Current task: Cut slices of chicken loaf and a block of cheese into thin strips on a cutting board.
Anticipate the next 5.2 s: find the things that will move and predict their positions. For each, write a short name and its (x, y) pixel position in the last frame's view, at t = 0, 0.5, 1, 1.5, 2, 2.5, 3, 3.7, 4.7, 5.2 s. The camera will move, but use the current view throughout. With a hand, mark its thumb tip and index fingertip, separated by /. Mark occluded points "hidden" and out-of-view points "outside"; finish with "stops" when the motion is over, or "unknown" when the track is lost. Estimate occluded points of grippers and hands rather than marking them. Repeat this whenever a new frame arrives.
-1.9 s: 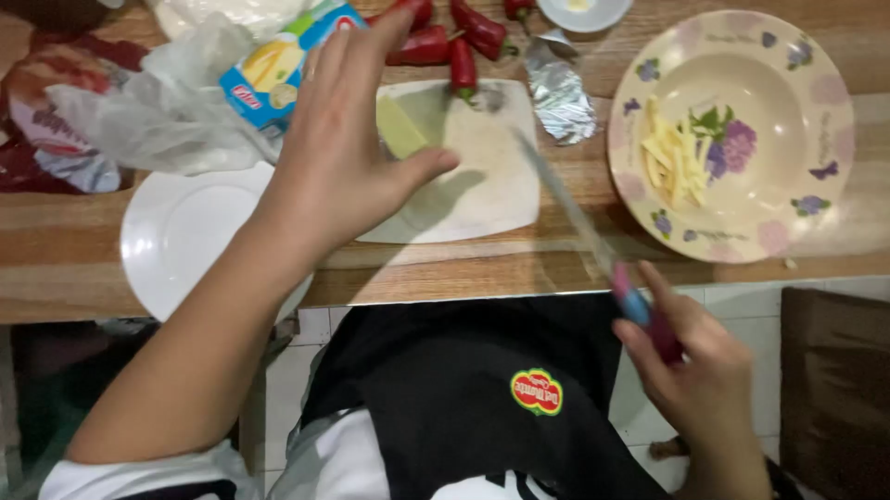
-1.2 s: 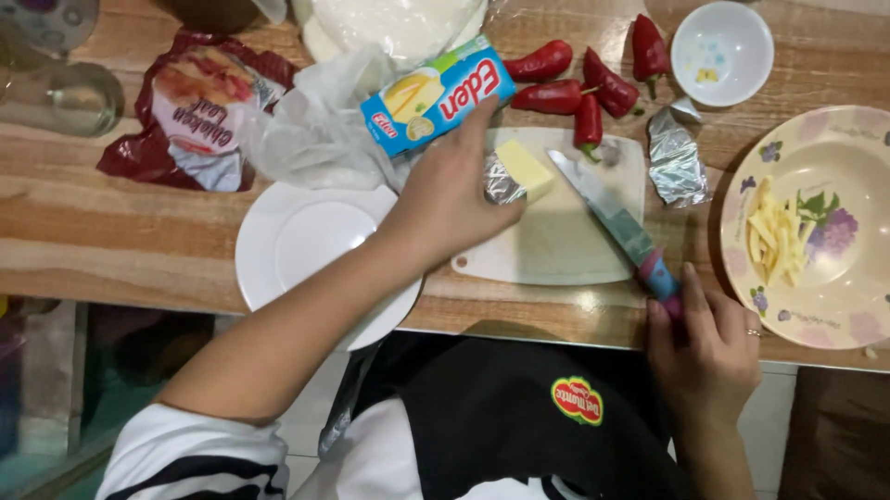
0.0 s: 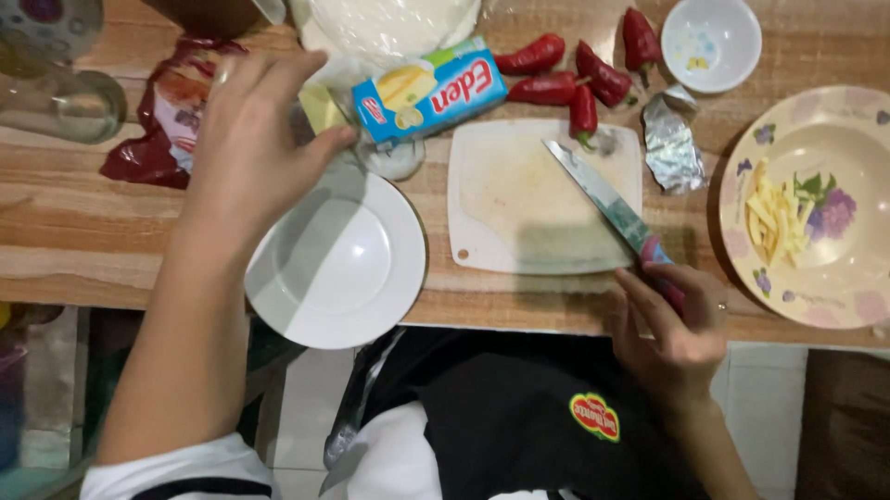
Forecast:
knife with blue and pink handle: (626, 226) (630, 227) (620, 218) (620, 218) (620, 221) (655, 243) (592, 230) (652, 311) (639, 305) (622, 250)
red chicken loaf package: (172, 114) (172, 114) (172, 114) (195, 110) (140, 105) (531, 218) (530, 227) (549, 273) (561, 285) (572, 297)
left hand: (347, 137)/(317, 55) (539, 125)/(561, 56) (417, 20)/outside (190, 126)/(118, 125) (33, 84)/(33, 57) (526, 153)/(533, 157) (530, 177)/(522, 146) (531, 189)/(521, 190) (551, 203)/(558, 198) (562, 241)/(573, 213)
right hand: (618, 289)/(625, 270) (670, 297)/(679, 274) (661, 297)/(671, 289) (624, 292)/(624, 275) (631, 273)/(636, 245) (678, 314)/(692, 272) (611, 281)/(619, 269) (699, 385)/(698, 322) (686, 356)/(679, 307) (657, 321)/(655, 261)

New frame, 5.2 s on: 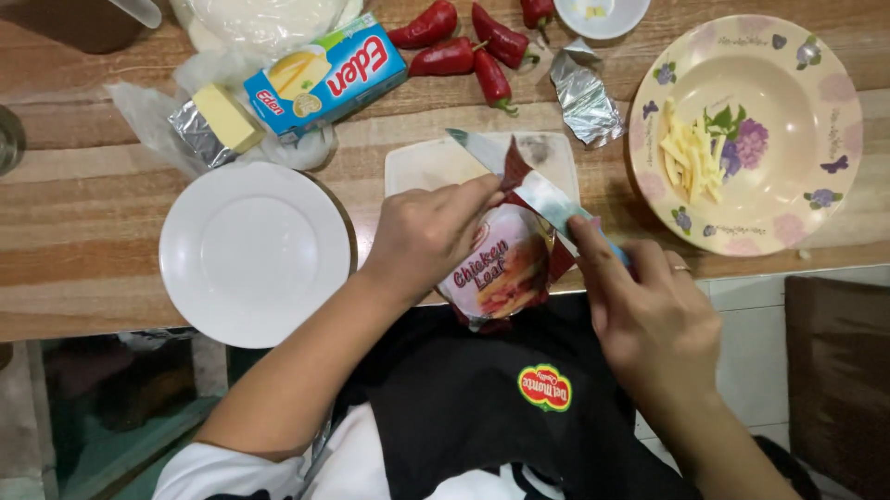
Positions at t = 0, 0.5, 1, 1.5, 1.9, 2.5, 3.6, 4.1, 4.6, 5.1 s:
knife with blue and pink handle: (553, 206) (571, 185) (543, 194) (501, 152) stops
red chicken loaf package: (498, 258) (476, 258) (450, 225) (450, 246) (462, 240) (488, 193) (451, 230) (461, 225) (461, 225) (477, 219)
pink chicken loaf slice: hidden hidden hidden hidden hidden hidden (477, 245) (486, 258) (491, 250) (500, 248)
left hand: (488, 205)/(492, 174) (439, 204)/(456, 177) (432, 142)/(437, 145) (475, 147)/(473, 158) (225, 41)/(285, 109) (527, 275)/(449, 136) (492, 271)/(462, 219) (501, 272)/(475, 209) (485, 280)/(490, 219) (500, 273)/(505, 213)
right hand: (595, 270)/(582, 211) (615, 265)/(605, 199) (548, 233)/(548, 197) (483, 187)/(481, 211) (542, 230)/(534, 220) (528, 205)/(547, 190) (482, 272)/(483, 238) (492, 254)/(481, 227) (503, 244)/(487, 212) (533, 217)/(538, 201)

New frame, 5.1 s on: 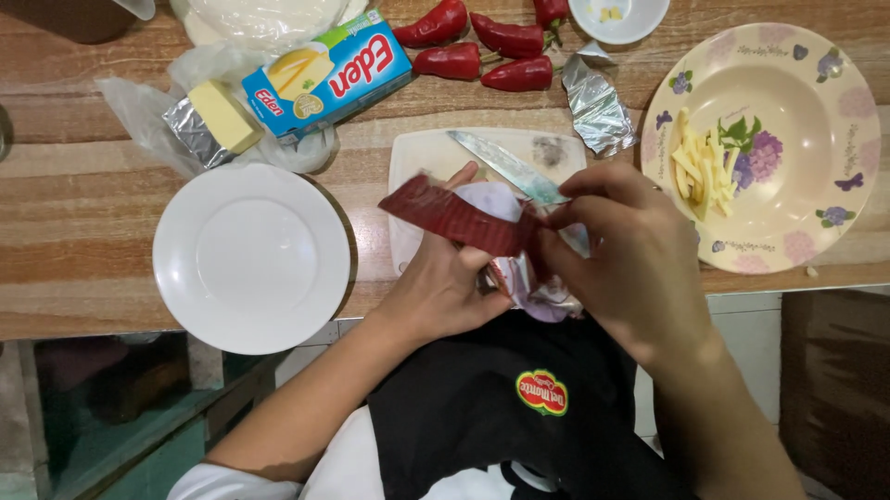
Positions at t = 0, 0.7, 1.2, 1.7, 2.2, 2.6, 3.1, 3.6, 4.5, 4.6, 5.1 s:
knife with blue and pink handle: (528, 182) (528, 182) (528, 182) (528, 182) (528, 182) (551, 211) (556, 255) (557, 274) (507, 249) (507, 246) (514, 248)
red chicken loaf package: (494, 243) (481, 240) (458, 225) (112, 167) (76, 177) (87, 170) (72, 180) stops
pink chicken loaf slice: (511, 264) (523, 261) (500, 231) (550, 219) (473, 218) (464, 224) (456, 224) (463, 225) (479, 213) stops
left hand: (510, 287)/(520, 232) (514, 301)/(522, 249) (532, 276)/(493, 186) (230, 217)/(100, 171) (123, 208)/outside (131, 204)/(12, 120) (444, 251)/(406, 181) (440, 231)/(433, 194) (487, 276)/(429, 180) stops
right hand: (550, 239)/(556, 223) (553, 229)/(562, 227) (521, 267)/(536, 251) (545, 248)/(559, 236) (496, 212)/(504, 190) (585, 272)/(595, 218) (600, 304)/(587, 275) (603, 310)/(587, 293) (554, 314)/(530, 261) stops

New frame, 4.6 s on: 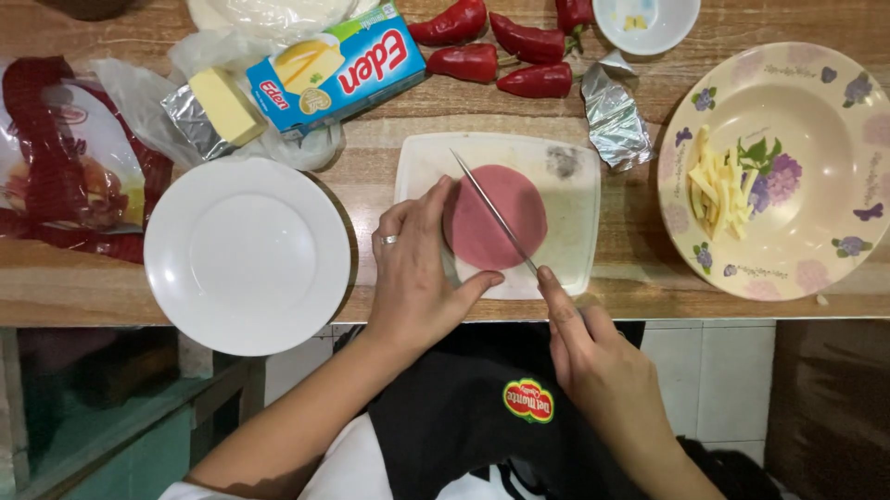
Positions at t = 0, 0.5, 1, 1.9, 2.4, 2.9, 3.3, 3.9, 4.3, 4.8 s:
knife with blue and pink handle: (526, 258) (533, 258) (530, 258) (530, 259) (532, 272) (537, 282) (544, 276) (552, 273) (532, 270) (528, 265)
left hand: (499, 282)/(447, 180) (496, 279)/(446, 179) (497, 279)/(447, 179) (508, 283)/(456, 175) (508, 276)/(458, 175) (509, 275)/(458, 178) (509, 278)/(455, 180) (497, 283)/(449, 188) (494, 271)/(463, 201) (498, 271)/(468, 200)
right hand: (566, 326)/(545, 270) (566, 330)/(547, 274) (566, 328)/(548, 274) (563, 338)/(546, 268) (553, 335)/(545, 279) (566, 343)/(553, 290) (575, 341)/(560, 286) (569, 333)/(570, 275) (565, 338)/(547, 285) (564, 349)/(538, 290)

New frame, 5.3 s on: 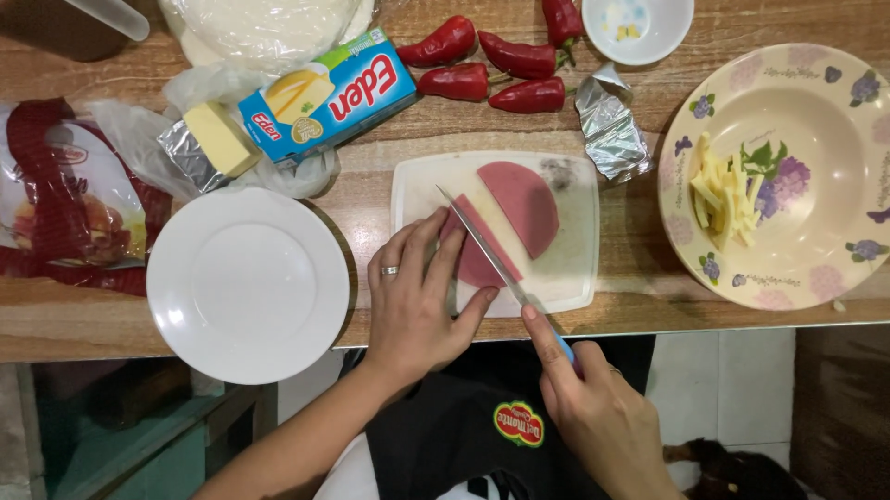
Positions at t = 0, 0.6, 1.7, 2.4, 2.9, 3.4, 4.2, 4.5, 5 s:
knife with blue and pink handle: (512, 285) (513, 284) (598, 288) (586, 305) (571, 310) (567, 315) (552, 299) (550, 295) (544, 303)
pink chicken loaf slice: (487, 242) (489, 242) (494, 241) (479, 245) (477, 249) (472, 250) (463, 231) (463, 232) (480, 240)
left hand: (494, 285)/(458, 223) (495, 286)/(460, 223) (480, 251)/(475, 210) (465, 262)/(455, 222) (464, 271)/(447, 231) (460, 274)/(441, 234) (493, 298)/(439, 194) (479, 287)/(438, 188) (501, 287)/(447, 200)
right hand: (567, 360)/(534, 306) (566, 361)/(535, 305) (642, 348)/(622, 295) (630, 384)/(614, 318) (611, 377)/(593, 313) (604, 377)/(588, 319) (590, 370)/(575, 312) (587, 371)/(572, 311) (582, 389)/(565, 323)

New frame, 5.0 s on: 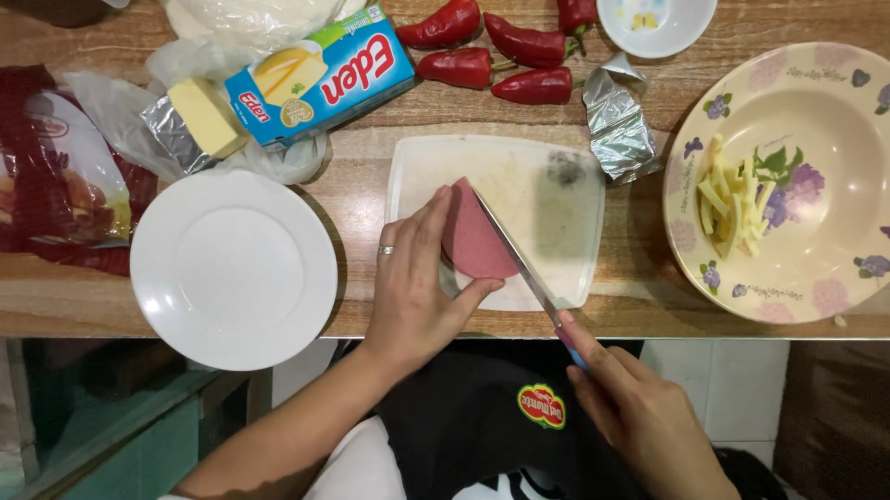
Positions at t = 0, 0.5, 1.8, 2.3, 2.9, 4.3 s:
knife with blue and pink handle: (544, 299) (537, 290) (517, 285) stops
left hand: (500, 282)/(446, 190) (497, 281)/(441, 191) (490, 278)/(475, 220) stops
right hand: (578, 387)/(565, 321) (565, 368)/(556, 311) (556, 357)/(534, 301) (552, 360)/(531, 303) (552, 359)/(530, 304) (556, 354)/(532, 301)

